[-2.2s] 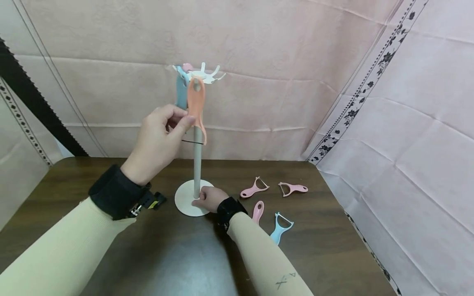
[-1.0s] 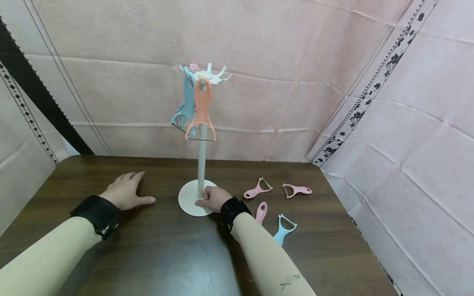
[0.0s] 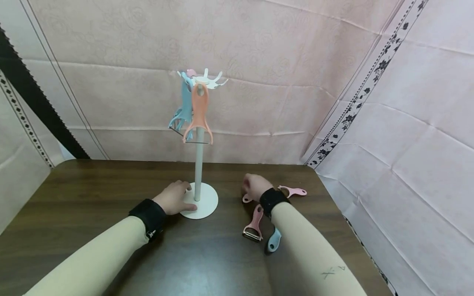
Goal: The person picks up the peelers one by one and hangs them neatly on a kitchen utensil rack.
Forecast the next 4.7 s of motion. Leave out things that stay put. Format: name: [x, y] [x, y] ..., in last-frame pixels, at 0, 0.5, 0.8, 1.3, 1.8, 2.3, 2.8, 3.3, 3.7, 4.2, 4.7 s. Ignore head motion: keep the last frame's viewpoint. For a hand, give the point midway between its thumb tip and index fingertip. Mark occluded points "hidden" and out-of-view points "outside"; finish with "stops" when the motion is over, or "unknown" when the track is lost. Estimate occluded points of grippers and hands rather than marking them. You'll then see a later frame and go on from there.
pink peeler: [247, 198] [252, 193] [251, 194] [244, 195] [244, 195] [242, 190] [241, 186] [242, 182] [239, 135] [222, 92] [211, 90]
left hand: [192, 198] [200, 193] [199, 194] [200, 194] [200, 194] [200, 194] stops
right hand: [242, 187] [252, 190] [253, 196] [251, 194] [251, 194] [250, 193] [250, 193] [249, 186] [239, 139] [222, 95] [212, 92]

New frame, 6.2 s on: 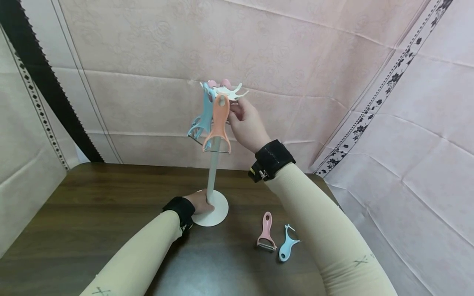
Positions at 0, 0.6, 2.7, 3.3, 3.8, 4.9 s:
pink peeler: [230, 104] [227, 84] stops
pink peeler: hidden hidden [297, 202] [300, 199] [284, 168] [252, 109]
right hand: [224, 105] [232, 119] [298, 200] [297, 200] [282, 169] [248, 113]

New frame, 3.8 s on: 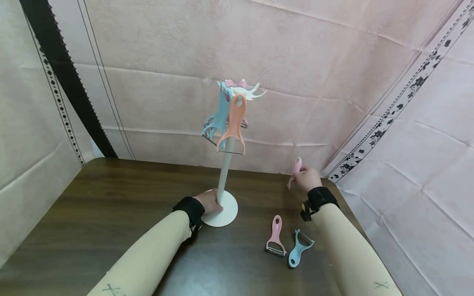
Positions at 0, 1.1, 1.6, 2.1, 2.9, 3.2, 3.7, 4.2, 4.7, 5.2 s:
pink peeler: [295, 171] [266, 110] [261, 100] [256, 103] [249, 112] stops
right hand: [294, 171] [263, 114] [259, 104] [254, 109] [258, 125] [260, 167] [266, 214] [270, 228] stops

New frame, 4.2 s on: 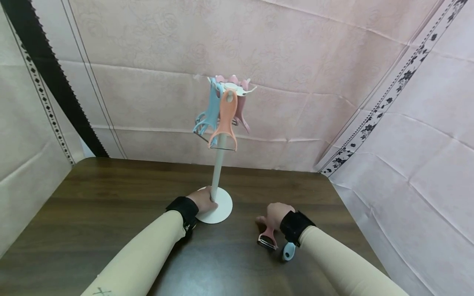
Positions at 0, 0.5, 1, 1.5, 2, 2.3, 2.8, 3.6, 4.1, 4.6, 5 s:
pink peeler: [268, 234] [269, 236] [273, 232] [262, 214] [264, 196] [266, 161] [274, 125] [258, 103] [255, 104] [250, 108] [246, 107]
right hand: [264, 223] [266, 227] [266, 224] [265, 220] [263, 198] [264, 165] [269, 128] [252, 108] [252, 109] [247, 114] [242, 115]

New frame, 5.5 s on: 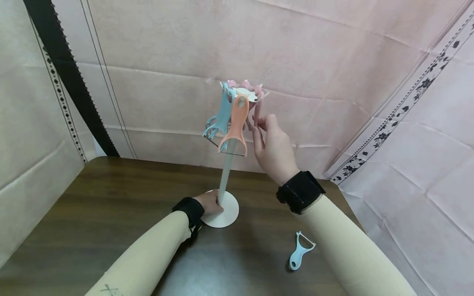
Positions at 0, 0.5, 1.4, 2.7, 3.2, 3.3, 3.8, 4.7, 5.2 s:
light blue peeler: [300, 251] [300, 251] [300, 251] [295, 249] [293, 245] [294, 244] [294, 244] [289, 244] [286, 196]
right hand: [252, 124] [271, 138] [278, 217] [295, 241] [297, 245] [297, 245] [295, 245] [291, 242] [284, 198]

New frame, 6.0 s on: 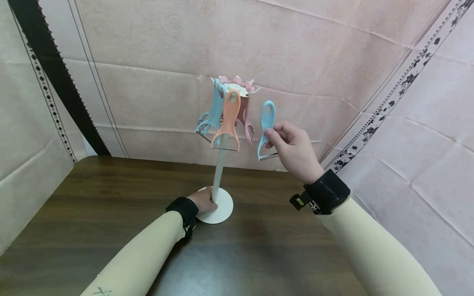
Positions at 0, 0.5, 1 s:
light blue peeler: [267, 130] [257, 122] hidden
right hand: [265, 134] [254, 125] unknown

